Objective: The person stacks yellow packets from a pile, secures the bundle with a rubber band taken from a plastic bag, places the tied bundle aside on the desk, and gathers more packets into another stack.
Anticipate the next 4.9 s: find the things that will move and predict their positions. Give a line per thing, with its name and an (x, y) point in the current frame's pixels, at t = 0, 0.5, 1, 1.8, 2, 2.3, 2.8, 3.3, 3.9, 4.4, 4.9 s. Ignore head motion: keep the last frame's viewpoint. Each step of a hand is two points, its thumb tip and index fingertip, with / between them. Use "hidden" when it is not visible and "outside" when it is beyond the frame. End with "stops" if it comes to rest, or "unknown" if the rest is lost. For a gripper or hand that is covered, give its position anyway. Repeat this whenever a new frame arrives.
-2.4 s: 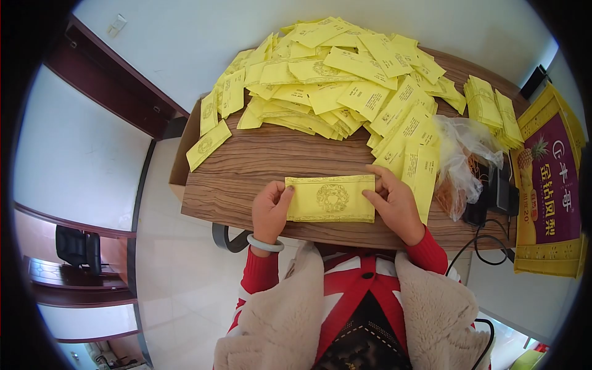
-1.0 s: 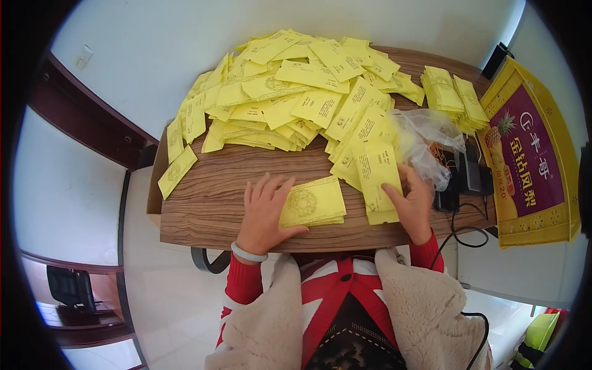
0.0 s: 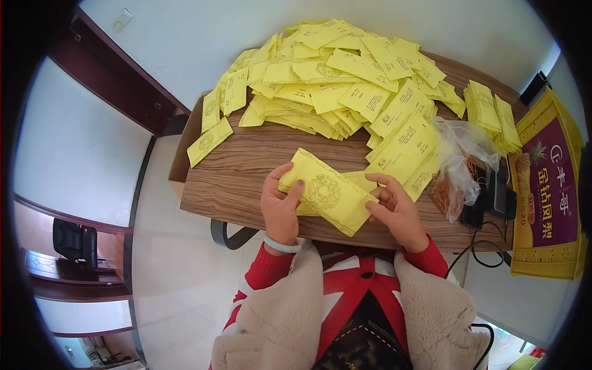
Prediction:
yellow packet: (403, 151) (403, 151) (403, 151) (403, 151) (405, 153) (405, 152) (403, 161) (339, 196) (332, 186) (338, 187) (338, 187)
yellow packet: hidden hidden hidden hidden hidden hidden (410, 145) (410, 145) (410, 145) (410, 145) (405, 160)
left hand: (303, 185)/(294, 168) (292, 190)/(289, 179) (331, 204)/(319, 162) (350, 235)/(337, 177) (359, 242)/(345, 181) unknown
right hand: (372, 205)/(369, 181) (373, 176)/(376, 152) (345, 193)/(350, 161) (384, 179)/(395, 158) (413, 165)/(435, 145) (408, 160)/(439, 137) (408, 170)/(412, 158) (374, 178)/(371, 161) (372, 189)/(375, 165) (410, 174)/(413, 148) (406, 183)/(394, 158)

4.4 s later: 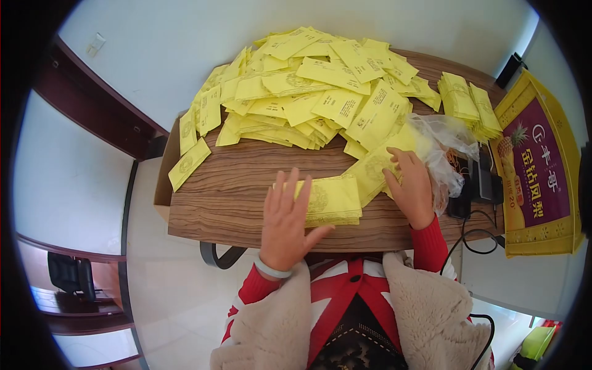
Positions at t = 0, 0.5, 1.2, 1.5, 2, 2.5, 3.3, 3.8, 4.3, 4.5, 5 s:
yellow packet: (379, 166) (378, 167) (380, 149) (325, 192) (313, 200) (312, 197) (330, 198) stops
yellow packet: hidden hidden (401, 162) (401, 162) (401, 162) (401, 162) (399, 165) (392, 162) (389, 163) (379, 156) (318, 210)
left hand: (330, 219)/(309, 178) (348, 242)/(331, 190) (346, 239)/(330, 188) (308, 215)/(290, 175) (288, 201)/(276, 169) (280, 193)/(269, 170) unknown
right hand: (390, 176)/(390, 150) (387, 185)/(373, 161) (391, 163)/(387, 148) (348, 198)/(336, 186) (358, 186)/(361, 152) (350, 187)/(351, 157) (409, 182)/(418, 160) (397, 181)/(424, 147) (413, 179)/(434, 146) (408, 181)/(421, 145) (357, 203)/(345, 178)

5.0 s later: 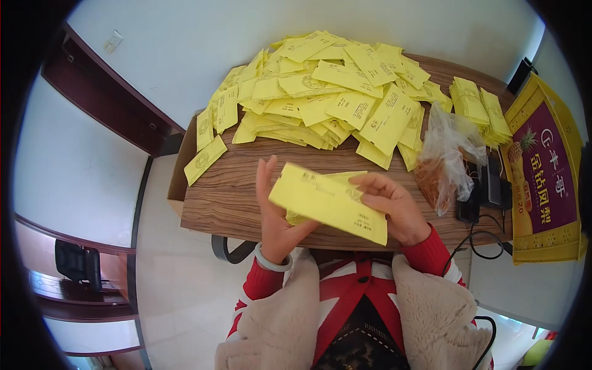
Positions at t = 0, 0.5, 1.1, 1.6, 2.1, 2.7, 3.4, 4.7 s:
yellow packet: (328, 203) (319, 222) (341, 232) (328, 187) (328, 190) (339, 190) (339, 190) hidden
yellow packet: (389, 119) (389, 119) (389, 119) (389, 119) (389, 119) (389, 119) (402, 123) (328, 181)
left hand: (315, 213)/(284, 162) (319, 224)/(316, 193) (327, 239)/(329, 216) (286, 192)/(285, 167) (304, 195)/(292, 161) (327, 217)/(332, 171) (331, 214)/(332, 169) (305, 204)/(306, 174)
right hand: (366, 200)/(356, 176) (346, 219)/(335, 211) (364, 207)/(358, 198) (368, 177)/(368, 159) (364, 184)/(365, 162) (393, 156)/(403, 139) (400, 137)/(409, 125) (366, 175)/(366, 145)

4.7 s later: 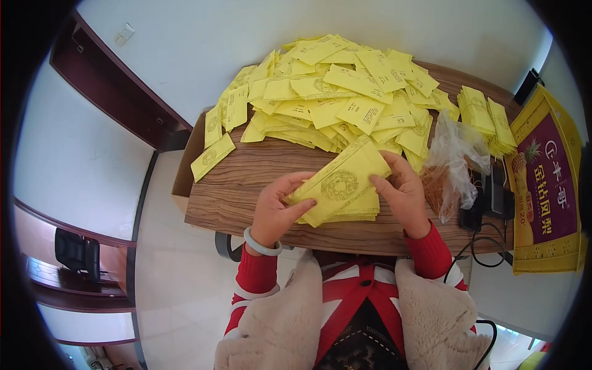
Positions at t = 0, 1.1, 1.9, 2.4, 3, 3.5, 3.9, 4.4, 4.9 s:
yellow packet: (392, 115) (392, 115) (392, 115) (392, 115) (398, 117) (418, 120) (405, 124) (331, 165) (333, 181)
left hand: (313, 205)/(316, 176) (293, 190)/(295, 194) (360, 221)/(347, 172) unknown
right hand: (374, 180)/(375, 150) (375, 178)/(376, 152) (379, 181)/(379, 164) (405, 150)/(407, 140) (399, 134)/(401, 131) (443, 117)/(444, 116) (442, 126)/(442, 122) (354, 206)/(350, 196) (374, 178)/(373, 149)

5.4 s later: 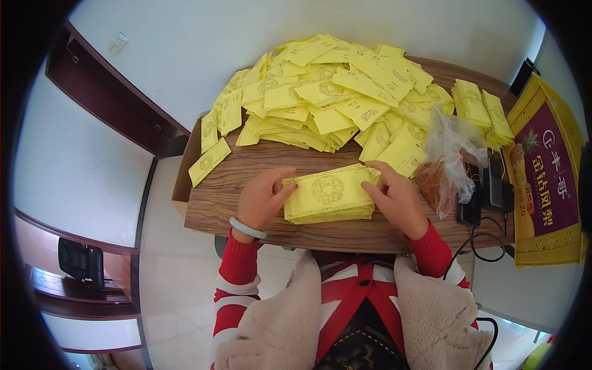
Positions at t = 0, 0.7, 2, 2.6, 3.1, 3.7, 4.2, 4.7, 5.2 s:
stack of yellow packets: (329, 200) (329, 197) (328, 187) (327, 185) (326, 202) (327, 216) (325, 219) stops
left hand: (293, 191)/(291, 175) (329, 199)/(326, 181) (328, 200)/(324, 174) (323, 200)/(319, 167) (301, 195)/(324, 185) (297, 214)/(322, 200) (299, 217)/(323, 204) (293, 222)/(318, 201) unknown
right hand: (372, 190)/(368, 168) (353, 195)/(358, 157) (342, 196)/(352, 155) (376, 167)/(364, 151) (360, 186)/(351, 162) (351, 204)/(342, 168) (347, 209)/(338, 173) (340, 215)/(337, 175) (338, 216)/(340, 173)

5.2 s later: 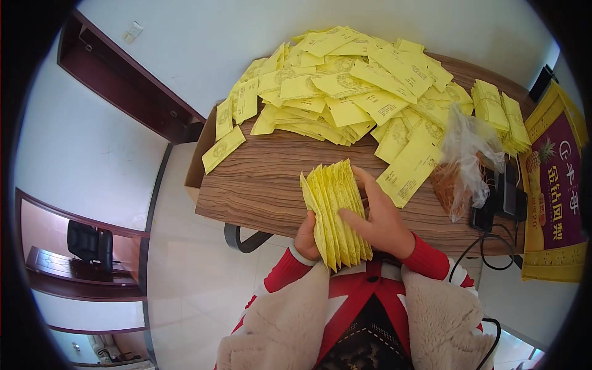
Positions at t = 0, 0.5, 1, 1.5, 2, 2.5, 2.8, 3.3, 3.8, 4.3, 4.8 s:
stack of yellow packets: (336, 216) (339, 214) (338, 212) (339, 210) (337, 208) (337, 205) (338, 205) (337, 201) (336, 203) stops
yellow packet: (410, 168) (410, 168) (404, 167) (395, 162) (380, 162) (358, 194) hidden hidden hidden hidden hidden
right hand: (349, 212)/(354, 168) (360, 209)/(356, 177) (417, 175)/(410, 159) (408, 171)/(399, 154) (398, 175)/(394, 160) (372, 204)/(365, 188) (368, 212)/(362, 194) (351, 221)/(369, 171) (485, 171)/(485, 170) (476, 169)/(478, 171) (495, 162)/(495, 166)

